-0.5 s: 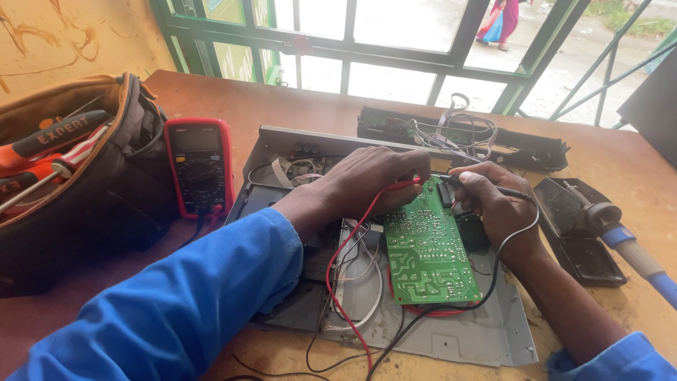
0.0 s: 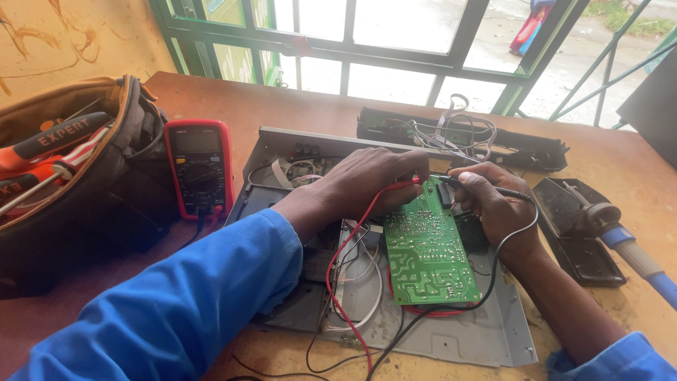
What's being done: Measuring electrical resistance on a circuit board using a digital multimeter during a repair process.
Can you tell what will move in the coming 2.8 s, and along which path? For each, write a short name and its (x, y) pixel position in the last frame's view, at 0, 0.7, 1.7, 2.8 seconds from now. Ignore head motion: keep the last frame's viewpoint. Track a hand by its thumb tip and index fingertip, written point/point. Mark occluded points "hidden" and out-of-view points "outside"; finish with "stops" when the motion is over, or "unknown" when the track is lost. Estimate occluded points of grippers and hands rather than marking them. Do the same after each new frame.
left hand: (417, 188)/(425, 175) (422, 188)/(424, 179) (415, 189)/(419, 181) (414, 188)/(415, 184)

